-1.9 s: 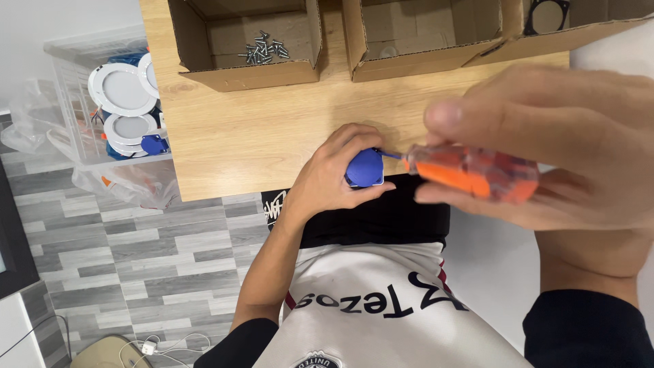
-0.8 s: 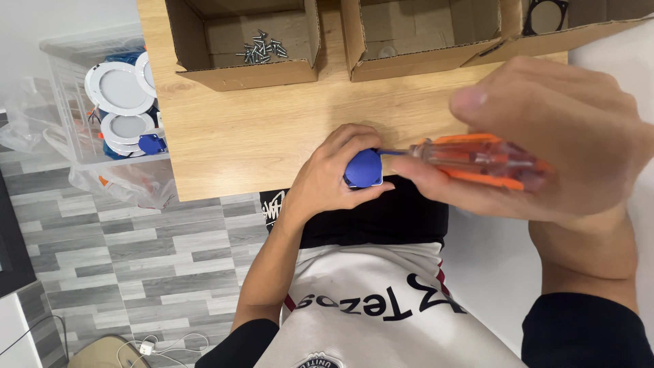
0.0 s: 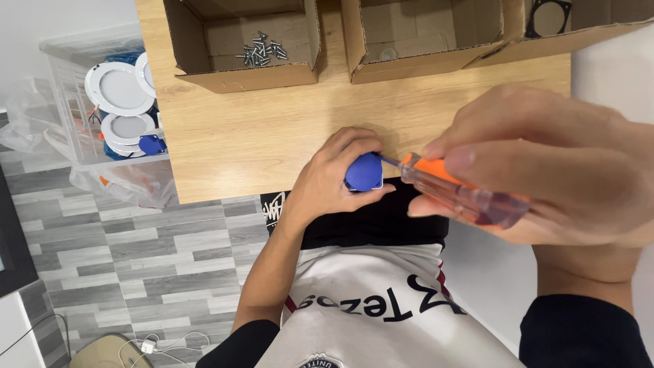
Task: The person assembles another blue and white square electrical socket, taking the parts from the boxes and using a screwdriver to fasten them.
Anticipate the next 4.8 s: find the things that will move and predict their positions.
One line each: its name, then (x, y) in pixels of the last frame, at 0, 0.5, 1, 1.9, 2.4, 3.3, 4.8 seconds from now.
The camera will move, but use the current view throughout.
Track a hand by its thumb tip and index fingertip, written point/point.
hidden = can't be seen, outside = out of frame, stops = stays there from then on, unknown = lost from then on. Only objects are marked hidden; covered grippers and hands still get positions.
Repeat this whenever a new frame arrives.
orange-handled screwdriver: (455, 188) (464, 168) (560, 107) (360, 45) (397, 58) (463, 210) (438, 275)
blue and white square socket: (364, 173) (366, 166) (365, 160) (358, 137) (355, 137) (355, 148) (355, 148)
small silver screw: hidden hidden hidden (240, 24) (241, 26) (299, 188) (324, 257)
left hand: (397, 193)/(384, 153) (397, 182)/(378, 145) (389, 175)/(356, 138) (382, 155)/(350, 107) (386, 170)/(342, 111) (304, 214)/(303, 182) (327, 249)/(333, 243)
right hand: (424, 194)/(497, 189) (423, 188)/(453, 210) (575, 130)/(562, 127) (364, 65)/(393, 50) (407, 75)/(468, 59) (483, 225)/(519, 219) (451, 285)/(480, 277)

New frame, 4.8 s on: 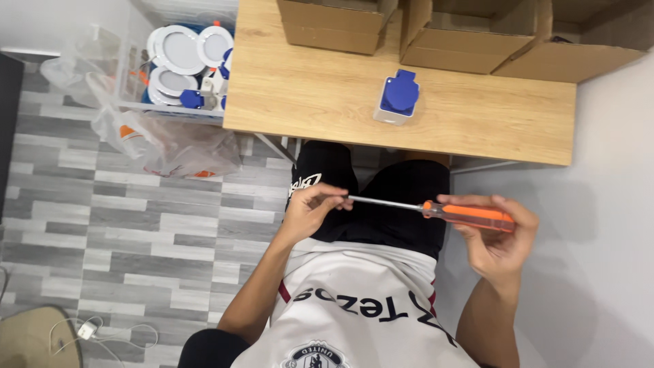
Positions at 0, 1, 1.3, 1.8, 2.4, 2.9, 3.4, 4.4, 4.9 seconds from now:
orange-handled screwdriver: (455, 214) (556, 47) (540, 33) (508, 53) (506, 56) (511, 53) (513, 46) (507, 46) (511, 54)
small silver screw: (344, 197) (418, 90) (419, 76) (418, 81) (416, 87) (417, 87) (419, 84) (421, 85) (417, 91)
left hand: (343, 203)/(349, 199) (415, 122)/(430, 98) (417, 121)/(429, 98) stops
right hand: (464, 227)/(496, 210) (555, 57)/outside (530, 47)/outside (487, 81)/outside (454, 71)/(516, 19) (468, 80)/(523, 4) (479, 68)/(513, 4) (485, 66)/outside (461, 70)/(522, 10)

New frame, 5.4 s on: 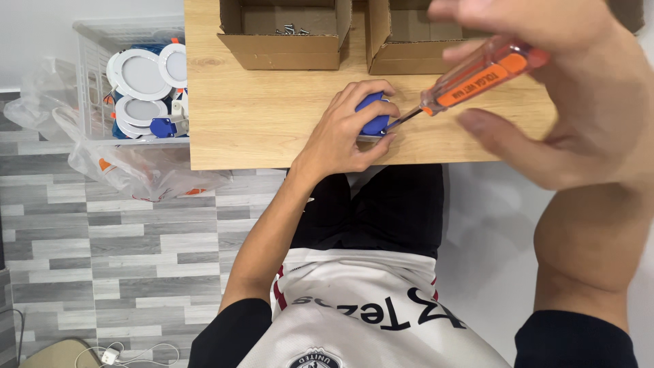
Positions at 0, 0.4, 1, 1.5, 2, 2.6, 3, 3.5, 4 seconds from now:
orange-handled screwdriver: (468, 82) (478, 84) (466, 94) (483, 88) (473, 101) (457, 76) (466, 80) (457, 97) (450, 86)
right hand: (458, 103)/(466, 21) (430, 102)/(485, 25) (463, 121)/(464, 30) (418, 92)/(485, 41) (470, 121)/(453, 54) (412, 96)/(454, 20) (436, 114)/(457, 50) (466, 103)/(454, 53) (405, 106)/(479, 48)

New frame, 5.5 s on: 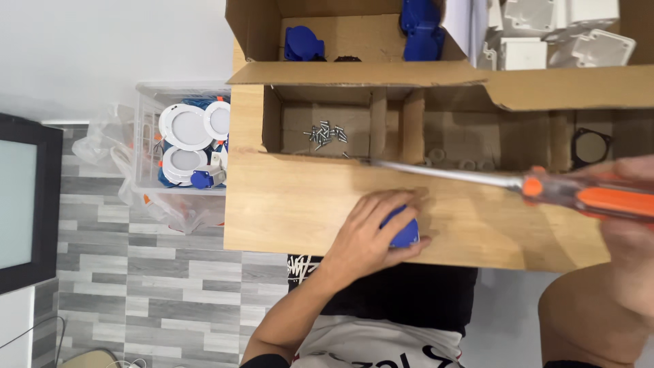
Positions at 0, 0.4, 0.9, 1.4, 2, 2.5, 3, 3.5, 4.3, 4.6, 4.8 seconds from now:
orange-handled screwdriver: (572, 192) (452, 139) (428, 142) (493, 146) (543, 221) (537, 238) (534, 273) (493, 299) (475, 304) stops
small silver screw: hidden hidden (337, 111) (334, 113) (365, 156) (358, 148) (355, 184) (346, 238) (340, 276) stops
left hand: (432, 243)/(417, 218) (432, 233)/(416, 202) (430, 234)/(417, 202) (427, 258)/(406, 204) (369, 151)/(352, 129) (355, 137)/(362, 126) (350, 172)/(358, 159) (352, 241)/(353, 229) (344, 286)/(346, 276) stops
right hand: (588, 205)/(566, 167) (460, 155)/(500, 143) (440, 163)/(459, 150) (501, 157)/(566, 142) (550, 233)/(642, 249) (543, 247)/(628, 279) (541, 288)/(626, 313) (495, 310)/(554, 327) (489, 322)/(528, 320) stops

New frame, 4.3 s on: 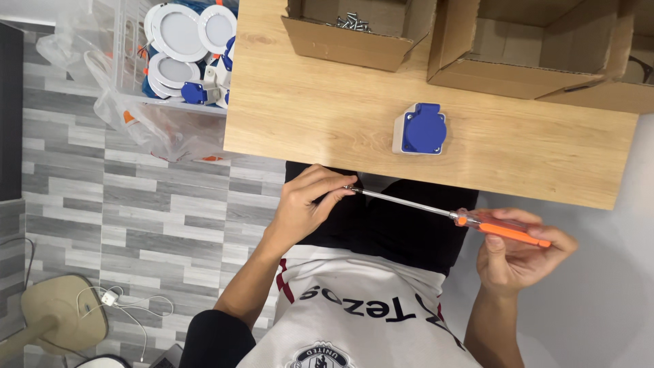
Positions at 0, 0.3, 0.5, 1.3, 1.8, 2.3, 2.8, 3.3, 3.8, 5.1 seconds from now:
orange-handled screwdriver: (484, 225) (482, 226) (483, 223) (478, 234) (479, 224) (391, 205) (322, 168) (392, 106) (430, 104) (436, 65)
small silver screw: (349, 187) (350, 189) (351, 190) (350, 193) (360, 193) (379, 193) (424, 194) (430, 153) hidden hidden
left hand: (353, 196)/(357, 186) (354, 197)/(357, 187) (355, 198)/(358, 188) (356, 204)/(359, 192) (375, 227)/(379, 216) (394, 237)/(396, 184) (363, 194)/(291, 137) (418, 143)/(423, 44) (525, 144)/(452, 65) (318, 67)/(306, 48)
right hand: (496, 241)/(538, 239) (494, 241)/(535, 241) (494, 239)/(536, 240) (491, 252)/(523, 261) (485, 244)/(525, 223) (372, 222)/(398, 187) (420, 162)/(436, 108) (418, 163)/(437, 114) (423, 161)/(438, 110) (421, 160)/(437, 120)

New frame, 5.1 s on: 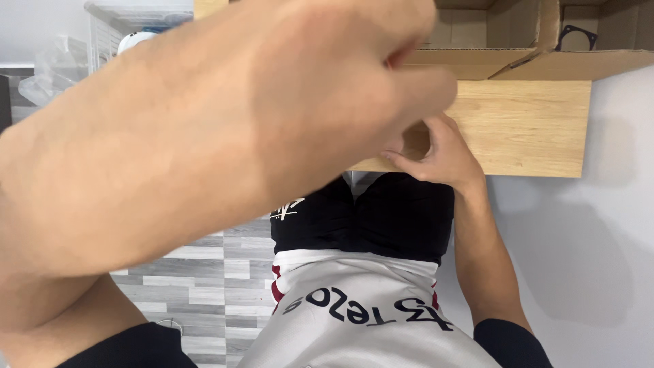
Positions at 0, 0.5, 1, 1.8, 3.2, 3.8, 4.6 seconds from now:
orange-handled screwdriver: (390, 63) (416, 57) hidden hidden hidden hidden hidden
blue and white square socket: hidden (389, 141) (386, 138) (382, 134) hidden hidden (385, 126)
left hand: (278, 79)/(265, 62) (273, 87)/(266, 75) (271, 91)/(270, 84) (274, 96)/(281, 99) (345, 128)/(383, 174) (348, 131)/(382, 149) (325, 91)/(404, 113)
right hand: (390, 155)/(399, 116) (391, 154)/(394, 117) (392, 156)/(402, 140) (383, 158)/(395, 109) (400, 154)/(414, 150) (387, 159)/(398, 122) (391, 163)/(388, 112)

